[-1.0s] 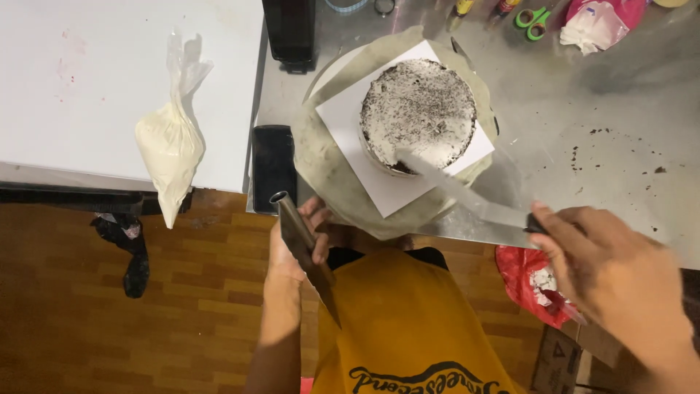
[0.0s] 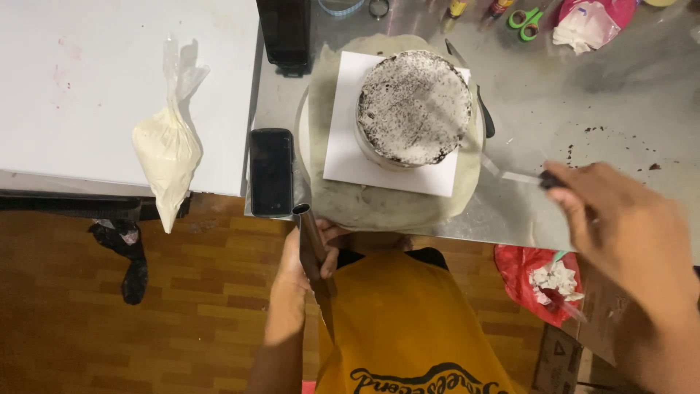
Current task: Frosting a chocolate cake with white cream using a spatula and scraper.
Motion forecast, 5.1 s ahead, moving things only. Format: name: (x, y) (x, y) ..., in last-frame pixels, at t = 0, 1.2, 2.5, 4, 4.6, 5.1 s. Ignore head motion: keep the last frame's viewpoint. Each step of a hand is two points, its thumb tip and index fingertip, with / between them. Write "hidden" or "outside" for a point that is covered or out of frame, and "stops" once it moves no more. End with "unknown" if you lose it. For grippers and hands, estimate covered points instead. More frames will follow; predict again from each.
offset spatula with black handle: (512, 176) (446, 177) (468, 191) (474, 195) (499, 158) (463, 148)
frosted chocolate cake on white board: (413, 109) (409, 100) (400, 102) (401, 113) (404, 118) (405, 117)
left hand: (309, 216)/(327, 226) (304, 204)/(319, 212) (300, 208)/(327, 215) (291, 208)/(326, 205) (295, 211)/(331, 208) (296, 212)/(328, 214)
right hand: (547, 191)/(546, 168) (491, 211)/(494, 180) (511, 212)/(514, 183) (508, 223)/(515, 194) (539, 190)/(558, 169) (501, 178)/(510, 150)

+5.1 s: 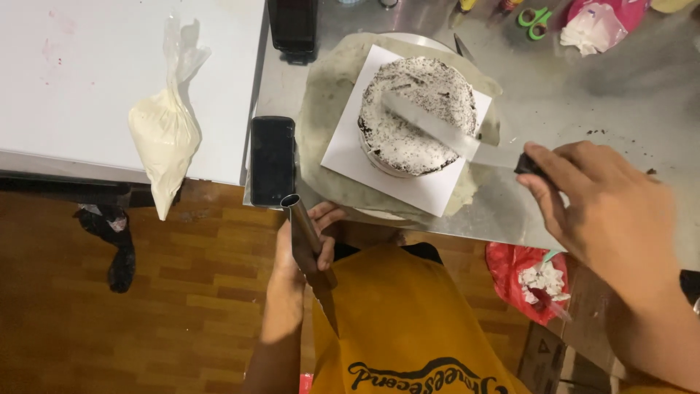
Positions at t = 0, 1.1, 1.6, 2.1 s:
offset spatula with black handle: (481, 152) hidden hidden (447, 32)
metal cake scraper: (308, 254) (295, 234) (314, 252) (297, 235)
left hand: (299, 206)/(332, 209) (280, 200)/(313, 188) (300, 202)/(341, 209) (279, 195)/(316, 187)

